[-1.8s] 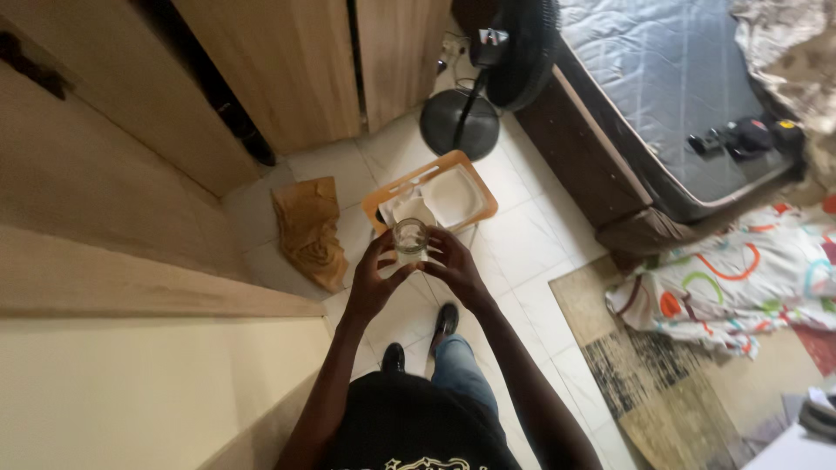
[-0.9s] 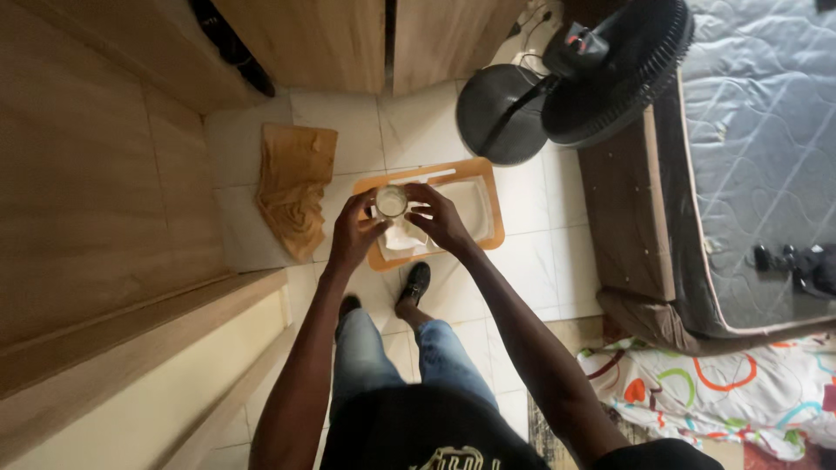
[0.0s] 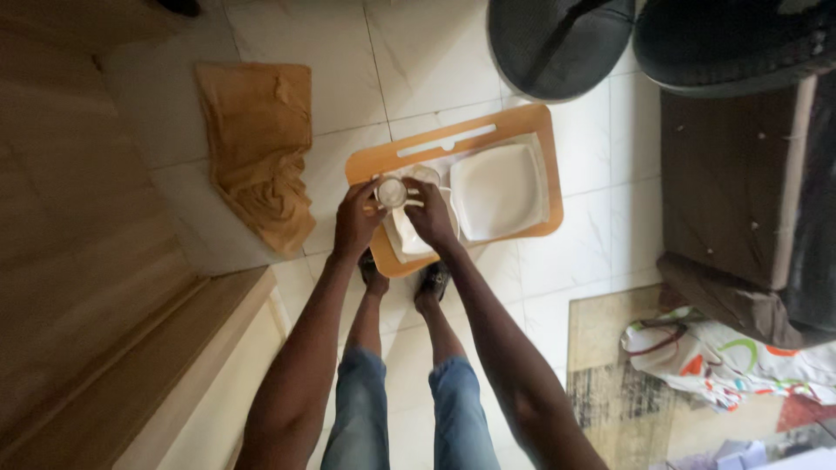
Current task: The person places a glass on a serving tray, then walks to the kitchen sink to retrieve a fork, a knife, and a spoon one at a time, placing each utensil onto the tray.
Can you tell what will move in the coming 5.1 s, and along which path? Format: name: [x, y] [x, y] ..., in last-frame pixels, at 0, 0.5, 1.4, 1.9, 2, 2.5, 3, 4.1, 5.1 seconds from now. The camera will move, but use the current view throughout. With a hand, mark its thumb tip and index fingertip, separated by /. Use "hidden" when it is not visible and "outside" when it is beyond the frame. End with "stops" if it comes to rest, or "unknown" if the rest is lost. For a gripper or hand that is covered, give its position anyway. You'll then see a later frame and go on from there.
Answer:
left hand: [387, 209]/[380, 177] [392, 205]/[386, 177] [389, 204]/[382, 178] [391, 205]/[384, 176] [391, 204]/[384, 178] [381, 199]/[367, 183] [345, 192]/[374, 158] outside outside
right hand: [409, 209]/[408, 179] [405, 211]/[408, 180] [394, 220]/[404, 183] [395, 221]/[407, 184] [395, 222]/[407, 184] [423, 221]/[430, 199] [534, 205]/[502, 177] outside outside

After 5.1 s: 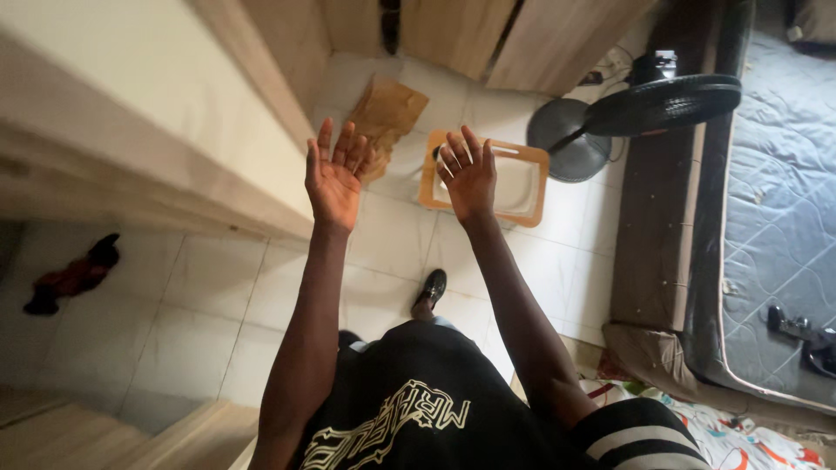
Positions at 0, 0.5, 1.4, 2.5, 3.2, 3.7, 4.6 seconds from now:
left hand: [310, 145]/[328, 120] [125, 270]/[147, 229] outside outside outside outside outside
right hand: [490, 143]/[464, 129] [320, 203]/[299, 190] outside outside outside outside outside

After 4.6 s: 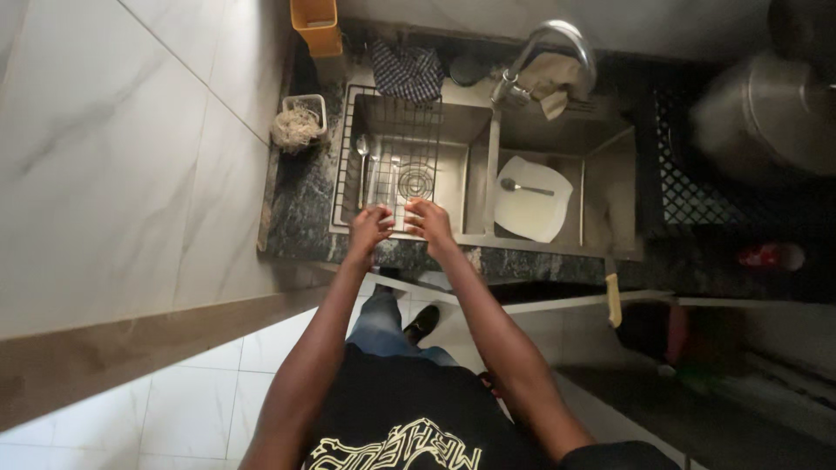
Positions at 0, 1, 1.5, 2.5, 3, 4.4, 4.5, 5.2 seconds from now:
metal fork: [395, 180] [393, 167] [393, 175] [459, 155] [553, 261] outside outside outside
left hand: [382, 201]/[387, 204] [390, 191]/[388, 192] [392, 197]/[387, 200] [442, 176]/[444, 175] [526, 269]/[530, 266] outside outside outside
right hand: [416, 203]/[411, 199] [394, 192]/[396, 191] [394, 195]/[397, 199] [452, 186]/[448, 186] [531, 279]/[532, 273] outside outside outside

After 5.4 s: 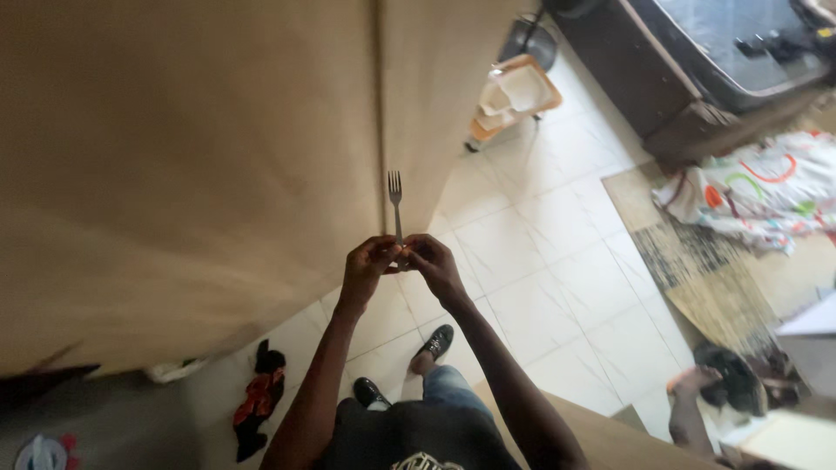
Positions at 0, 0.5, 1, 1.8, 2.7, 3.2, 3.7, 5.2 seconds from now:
metal fork: [397, 215] [495, 172] [561, 151] [589, 49] outside outside outside [552, 73]
left hand: [396, 248]/[397, 239] [491, 200]/[490, 193] [551, 174]/[552, 171] [582, 64]/[581, 66] [623, 9]/[621, 9] [654, 3]/[650, 6] outside/[638, 1] [557, 82]/[553, 83]
right hand: [405, 250]/[404, 244] [500, 203]/[495, 199] [559, 178]/[555, 176] [586, 71]/[581, 73] [633, 10]/[628, 11] [663, 1]/[655, 5] outside [562, 85]/[558, 85]

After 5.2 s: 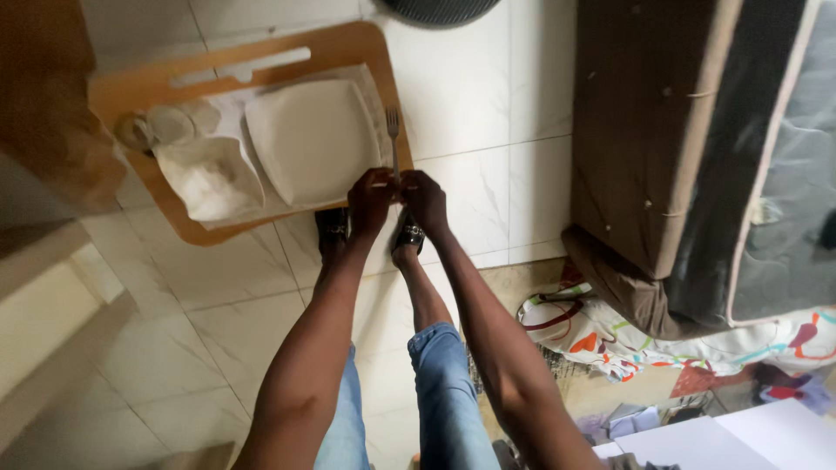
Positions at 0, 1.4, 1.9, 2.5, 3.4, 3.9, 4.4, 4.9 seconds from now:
metal fork: [395, 146] [384, 127] stops
left hand: [395, 179]/[390, 171] [387, 165]/[386, 154] [391, 166]/[389, 155] [394, 165]/[389, 152] [294, 201]/[284, 196] [290, 204]/[283, 200] [299, 207]/[283, 200] [268, 241]/[277, 214]
right hand: [405, 188]/[403, 176] [393, 165]/[394, 157] [395, 170]/[394, 161] [399, 168]/[396, 156] [375, 166]/[381, 145] [372, 168]/[376, 148] [372, 173]/[379, 150] [420, 173]/[402, 152]

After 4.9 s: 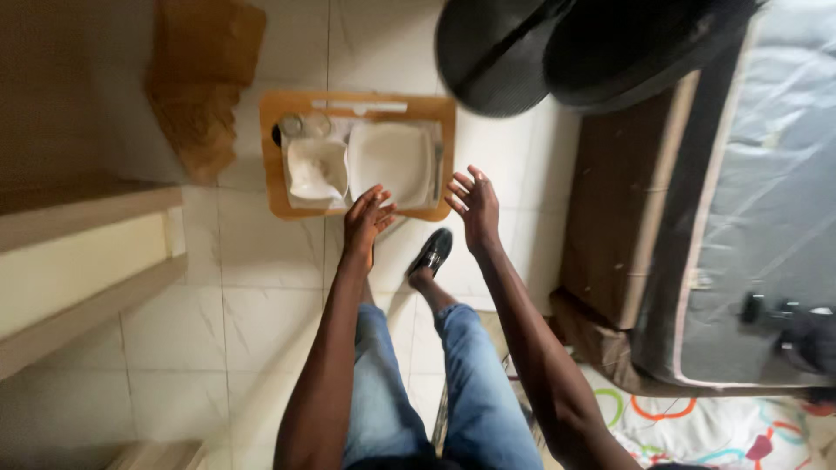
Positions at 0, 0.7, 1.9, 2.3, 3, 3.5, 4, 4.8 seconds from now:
left hand: [376, 202]/[379, 192] outside/[68, 390] outside outside outside outside outside outside
right hand: [481, 179]/[469, 170] [403, 289]/[339, 259] outside outside outside outside outside outside

